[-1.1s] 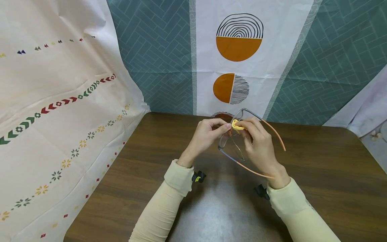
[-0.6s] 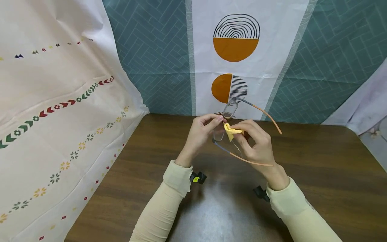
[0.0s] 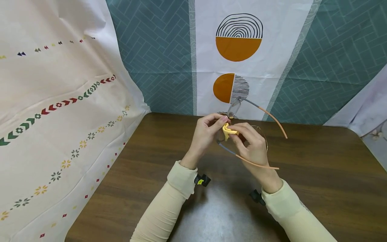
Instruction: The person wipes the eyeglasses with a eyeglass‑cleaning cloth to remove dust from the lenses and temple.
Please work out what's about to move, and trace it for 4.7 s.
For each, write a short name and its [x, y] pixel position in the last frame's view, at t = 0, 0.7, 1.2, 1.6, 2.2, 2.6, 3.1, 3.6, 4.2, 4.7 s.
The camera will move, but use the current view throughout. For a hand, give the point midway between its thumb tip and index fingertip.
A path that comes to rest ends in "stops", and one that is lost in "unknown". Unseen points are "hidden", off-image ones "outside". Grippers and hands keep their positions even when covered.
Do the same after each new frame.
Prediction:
yellow cleaning cloth: [228, 131] [220, 141] [226, 131] [226, 133] [223, 141] [227, 131] [220, 139] [222, 139] [228, 133] [232, 129]
right hand: [227, 131] [220, 144] [226, 132] [225, 134] [223, 140] [227, 131] [220, 141] [223, 142] [228, 135] [232, 132]

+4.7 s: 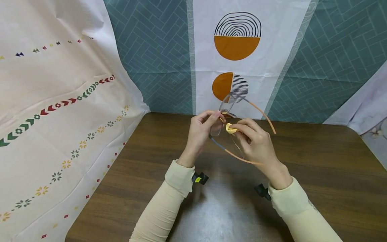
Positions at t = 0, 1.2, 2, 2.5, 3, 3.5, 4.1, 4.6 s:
grey eyeglasses with orange temples: [221, 115] [211, 113] [206, 114] [203, 119] [204, 127] [205, 131] stops
yellow cleaning cloth: [230, 128] [244, 125] [255, 123] [259, 124] [259, 122] [262, 125] [263, 127] [265, 127]
left hand: [220, 115] [209, 112] [204, 116] [201, 122] [203, 129] stops
right hand: [231, 131] [243, 126] [254, 123] [257, 122] [258, 120] [260, 123] stops

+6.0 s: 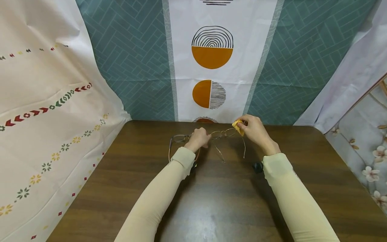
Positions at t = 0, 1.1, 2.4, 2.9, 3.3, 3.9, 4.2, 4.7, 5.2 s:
gold wire-rimmed eyeglasses: [224, 133] [222, 133] [222, 130] [224, 127] [218, 124] [218, 124] [214, 125] [215, 129] [216, 133]
yellow cleaning cloth: [238, 126] [233, 125] [237, 118] [237, 117] [235, 117] [230, 117] [227, 117] [221, 118] [215, 119]
left hand: [207, 139] [209, 135] [224, 124] [221, 119] [214, 112] [209, 108] [209, 109] [209, 111] [209, 113]
right hand: [236, 123] [230, 123] [236, 114] [235, 113] [233, 113] [228, 115] [225, 114] [219, 116] [215, 120]

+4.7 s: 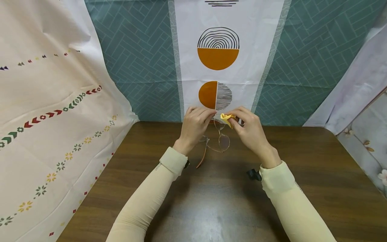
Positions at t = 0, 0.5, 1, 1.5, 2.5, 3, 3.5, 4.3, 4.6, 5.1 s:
gold wire-rimmed eyeglasses: [221, 130] [222, 134] [224, 135] [223, 136] [219, 143] [217, 142] [215, 140] [219, 143] [219, 143] [214, 139]
yellow cleaning cloth: [226, 119] [221, 120] [219, 122] [218, 127] [222, 125] [219, 127] [218, 133] [221, 125] [222, 125] [222, 130]
left hand: [214, 113] [215, 114] [213, 116] [211, 116] [214, 121] [212, 120] [205, 118] [213, 120] [213, 120] [205, 116]
right hand: [225, 118] [220, 121] [219, 123] [219, 129] [224, 127] [219, 131] [220, 136] [223, 127] [223, 128] [222, 132]

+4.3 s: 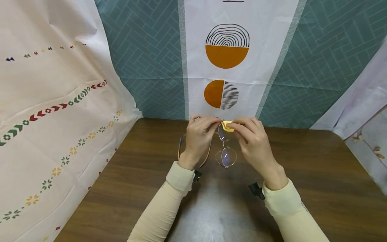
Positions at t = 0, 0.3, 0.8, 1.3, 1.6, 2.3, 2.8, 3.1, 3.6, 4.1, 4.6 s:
gold wire-rimmed eyeglasses: [225, 144] [225, 144] [219, 139] [222, 139] [226, 145] [226, 143] [223, 142] [221, 140] [216, 134] [216, 135] [214, 132]
yellow cleaning cloth: [228, 126] [229, 126] [228, 131] [231, 130] [229, 125] [224, 131] [223, 136] [223, 140] [230, 137] [219, 142] [220, 147]
left hand: [219, 120] [219, 120] [211, 116] [213, 117] [219, 121] [218, 120] [212, 118] [211, 117] [204, 113] [205, 114] [201, 113]
right hand: [229, 128] [229, 128] [228, 133] [231, 132] [229, 127] [225, 134] [225, 139] [226, 141] [232, 138] [219, 144] [220, 150]

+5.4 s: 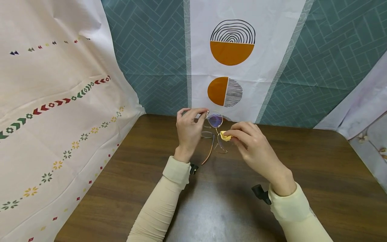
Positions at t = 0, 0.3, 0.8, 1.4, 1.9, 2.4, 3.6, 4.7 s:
gold wire-rimmed eyeglasses: [218, 130] [217, 130] [215, 129] [213, 128] [215, 130] [212, 128] [216, 127] [211, 118]
yellow cleaning cloth: [225, 136] [223, 137] [224, 143] [230, 137] [224, 137] [224, 145] [230, 132] [240, 130]
left hand: [205, 110] [205, 110] [202, 109] [200, 108] [203, 110] [200, 108] [201, 108] [191, 107]
right hand: [227, 138] [224, 138] [225, 146] [231, 139] [226, 139] [226, 145] [231, 134] [240, 128]

